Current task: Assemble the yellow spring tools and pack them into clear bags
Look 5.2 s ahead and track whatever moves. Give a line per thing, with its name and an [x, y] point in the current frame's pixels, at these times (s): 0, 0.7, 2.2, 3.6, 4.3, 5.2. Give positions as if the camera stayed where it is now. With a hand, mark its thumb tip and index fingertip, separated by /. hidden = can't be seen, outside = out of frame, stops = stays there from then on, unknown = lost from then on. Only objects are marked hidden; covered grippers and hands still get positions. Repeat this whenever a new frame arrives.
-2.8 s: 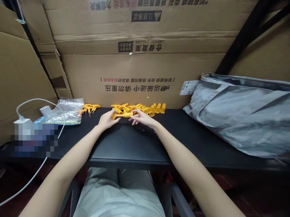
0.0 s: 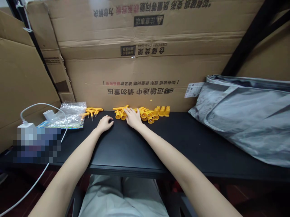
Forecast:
yellow T-handle with metal spiral: [91, 112] [91, 113] [118, 125] [115, 123] stops
yellow plastic sleeve: hidden hidden hidden [160, 109] [160, 108] [135, 116]
left hand: [113, 122]/[114, 121] [98, 119]/[95, 117] [121, 125]/[120, 126] [112, 125]/[112, 123] stops
right hand: [128, 117]/[123, 110] [161, 109]/[159, 105] [156, 112]/[155, 113] [161, 112]/[159, 106] [159, 108]/[160, 104] [135, 120]/[134, 116]

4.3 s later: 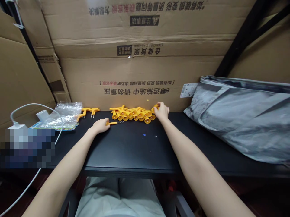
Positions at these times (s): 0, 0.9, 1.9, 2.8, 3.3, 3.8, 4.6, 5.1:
yellow T-handle with metal spiral: [111, 124] [111, 122] [115, 121] stops
yellow plastic sleeve: [156, 108] [132, 116] [127, 119] stops
left hand: [109, 125]/[109, 124] [110, 125]/[110, 122] [114, 123]/[115, 119] [114, 122]/[115, 118] [114, 122]/[115, 118] [115, 123]/[116, 118] stops
right hand: [155, 108]/[156, 104] [132, 120]/[131, 116] [129, 122]/[124, 118] [130, 124]/[128, 115] [130, 114]/[130, 118] [130, 113]/[133, 122] [129, 117]/[129, 117] [128, 116]/[132, 123]

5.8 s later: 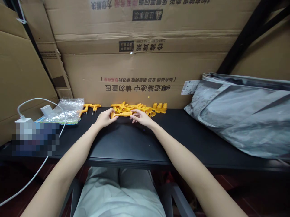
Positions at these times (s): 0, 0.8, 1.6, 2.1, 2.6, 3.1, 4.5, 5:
yellow T-handle with metal spiral: [116, 115] [116, 115] [116, 115] [124, 106] [119, 103] [120, 104] hidden hidden
yellow plastic sleeve: [127, 114] [127, 114] [127, 115] [134, 107] [125, 106] hidden hidden hidden
left hand: [117, 117]/[115, 114] [118, 117]/[116, 114] [118, 118]/[116, 114] [118, 118]/[117, 113] [118, 119]/[116, 120] [115, 118]/[115, 119] [89, 117]/[87, 114] [96, 110]/[97, 110]
right hand: [130, 116]/[129, 112] [130, 111]/[132, 116] [129, 112]/[130, 115] [134, 105]/[137, 106] [120, 109]/[119, 104] [122, 111]/[119, 107] [141, 111]/[139, 108] [141, 111]/[138, 109]

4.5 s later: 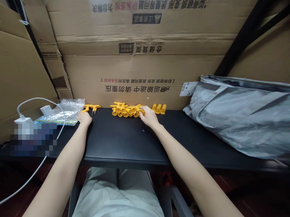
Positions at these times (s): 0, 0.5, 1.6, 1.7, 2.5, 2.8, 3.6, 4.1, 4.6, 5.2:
yellow T-handle with metal spiral: [84, 112] hidden [111, 119] [111, 119] [108, 118] [109, 119] [113, 119] [116, 119] [117, 118] [116, 117]
yellow plastic sleeve: hidden hidden [161, 109] [159, 108] [158, 112] [158, 113] [134, 115] [129, 119] [128, 117] [128, 117]
left hand: [88, 118]/[87, 115] [95, 111]/[96, 110] [110, 120]/[112, 119] [110, 120]/[112, 119] [104, 119]/[105, 112] [106, 120]/[107, 118] [111, 122]/[112, 120] [114, 122]/[116, 120] [115, 121]/[117, 118] [114, 120]/[116, 117]
right hand: [140, 112]/[138, 109] [140, 112]/[138, 109] [162, 111]/[159, 105] [161, 110]/[157, 104] unknown

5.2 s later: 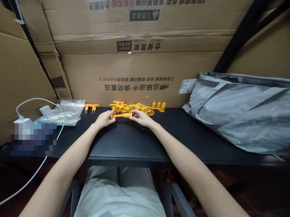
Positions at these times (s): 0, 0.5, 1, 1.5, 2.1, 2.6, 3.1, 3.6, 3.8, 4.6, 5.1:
right hand: [130, 118]/[128, 113] [130, 111]/[130, 113] [131, 108]/[133, 118] [128, 113]/[131, 115] [128, 115]/[128, 109] [128, 115]/[128, 111] [128, 116]/[129, 113] [129, 112]/[130, 115] [129, 115]/[129, 111] [129, 109]/[132, 116] [130, 108]/[132, 116]

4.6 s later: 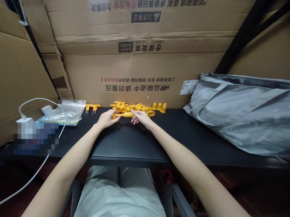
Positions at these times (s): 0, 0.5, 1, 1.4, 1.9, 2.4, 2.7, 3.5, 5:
yellow T-handle with metal spiral: [116, 115] [116, 116] [119, 117] [125, 101] [119, 103] stops
yellow plastic sleeve: [128, 115] [128, 115] [129, 115] [137, 101] [126, 106] hidden hidden hidden hidden
yellow plastic sleeve: [163, 110] [163, 110] [163, 110] [163, 110] [163, 110] [163, 110] [163, 110] [163, 111] [149, 106]
left hand: [119, 117]/[117, 114] [119, 117]/[118, 115] [119, 118]/[118, 110] [112, 120]/[110, 116] [112, 120]/[111, 117] [112, 120]/[111, 117] [112, 120]/[112, 117] [112, 120]/[111, 117] [94, 108]/[93, 109]
right hand: [130, 109]/[133, 117] [131, 108]/[133, 117] [129, 113]/[132, 114] [133, 101]/[136, 100] [121, 107]/[119, 101] [126, 101]/[126, 94] [160, 100]/[161, 94] [162, 112]/[166, 108] [148, 109]/[146, 102]

